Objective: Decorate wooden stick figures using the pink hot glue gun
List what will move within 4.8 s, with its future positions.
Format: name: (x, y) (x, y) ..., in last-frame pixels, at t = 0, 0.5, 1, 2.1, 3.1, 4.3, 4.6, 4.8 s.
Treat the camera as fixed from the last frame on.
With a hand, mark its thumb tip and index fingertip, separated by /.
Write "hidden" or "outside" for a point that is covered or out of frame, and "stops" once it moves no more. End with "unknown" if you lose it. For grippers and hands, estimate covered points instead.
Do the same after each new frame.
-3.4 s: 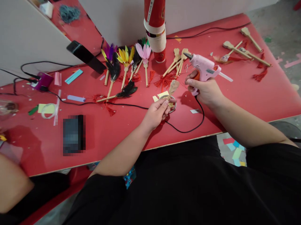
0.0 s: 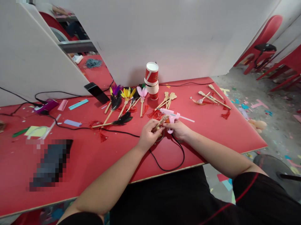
wooden stick figure with red tassel: (160, 123) (127, 115) (158, 119) (157, 122) (160, 125) stops
left hand: (163, 127)/(164, 125) (143, 112)/(140, 116) (161, 121)/(163, 126) (158, 124)/(162, 131) (162, 127)/(165, 133) (163, 125)/(164, 132) stops
right hand: (162, 126)/(164, 120) (164, 120)/(165, 119) (167, 120)/(169, 118) (169, 122)/(169, 120) (167, 120)/(174, 123) (167, 125)/(170, 126) (167, 124)/(168, 123) (167, 122)/(173, 127)

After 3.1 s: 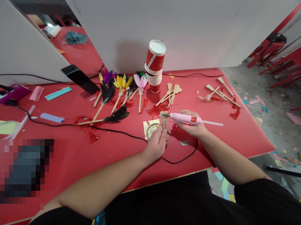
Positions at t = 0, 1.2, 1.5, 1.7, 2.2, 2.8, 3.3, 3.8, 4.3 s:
pink hot glue gun: (185, 118) (181, 119) (182, 119) (182, 115) (183, 111) (182, 111) stops
wooden stick figure with red tassel: (164, 125) (163, 125) (164, 128) (165, 127) (150, 110) (145, 108) (145, 108) (149, 107) (152, 108)
left hand: (167, 129)/(169, 135) (169, 127)/(168, 133) (164, 126)/(169, 133) (167, 127)/(171, 132) (151, 109)/(156, 115) (146, 105)/(153, 106) (146, 105)/(152, 109) (151, 113)/(155, 110) (153, 110)/(156, 113)
right hand: (173, 121)/(180, 124) (172, 125)/(175, 126) (172, 124)/(173, 123) (172, 122)/(178, 127) (176, 116)/(180, 123) (175, 116)/(179, 123) stops

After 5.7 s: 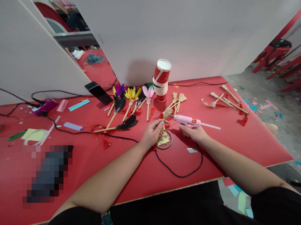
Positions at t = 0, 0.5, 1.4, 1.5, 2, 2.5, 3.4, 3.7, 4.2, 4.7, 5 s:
right hand: (177, 125)/(184, 131) (177, 125)/(184, 130) (178, 128)/(182, 128) (178, 128)/(182, 129) (177, 128)/(184, 129) (177, 128)/(185, 130) (177, 128)/(180, 128) (177, 128)/(180, 128) (177, 128)/(180, 129) (178, 128)/(177, 126) (178, 128)/(179, 129)

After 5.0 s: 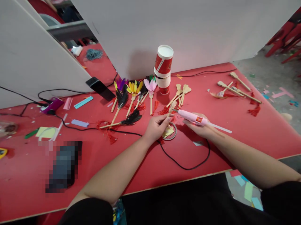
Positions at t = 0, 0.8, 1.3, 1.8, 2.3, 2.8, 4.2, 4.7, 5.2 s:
left hand: (172, 118)/(174, 115) (172, 117)/(174, 119) (171, 115)/(174, 117) (172, 117)/(174, 115) (172, 117)/(174, 116) (172, 117)/(174, 116) (172, 118)/(174, 115) (174, 120)/(171, 129) (169, 114)/(171, 120)

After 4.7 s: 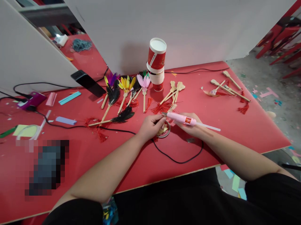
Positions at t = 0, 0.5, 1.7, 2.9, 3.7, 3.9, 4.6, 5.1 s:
pink hot glue gun: (182, 119) (188, 113) stops
wooden stick figure with red tassel: (167, 113) (160, 109) (161, 110) stops
left hand: (167, 118)/(164, 126) (162, 111)/(164, 117) (163, 113)/(163, 120) (164, 114)/(167, 116) stops
right hand: (174, 122)/(176, 123) (175, 118)/(177, 120) (175, 118)/(174, 116) (175, 119)/(175, 117) (174, 119)/(177, 120) (174, 120)/(174, 119) (175, 119)/(178, 120) (174, 119)/(175, 117)

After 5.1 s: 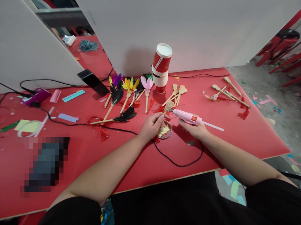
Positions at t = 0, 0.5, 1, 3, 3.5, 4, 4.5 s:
pink hot glue gun: (188, 117) (187, 116) (187, 116) (177, 103) (176, 104) (175, 105) (177, 102)
wooden stick figure with red tassel: (166, 112) (165, 112) (164, 111) (159, 103) stops
left hand: (165, 115)/(168, 120) (165, 115)/(167, 120) (165, 114)/(167, 120) (160, 106)/(160, 113) stops
right hand: (176, 121)/(176, 119) (176, 121)/(177, 121) (176, 122)/(180, 123) (170, 107)/(167, 111) (168, 109)/(165, 106) (168, 108)/(166, 107) (171, 108)/(164, 103)

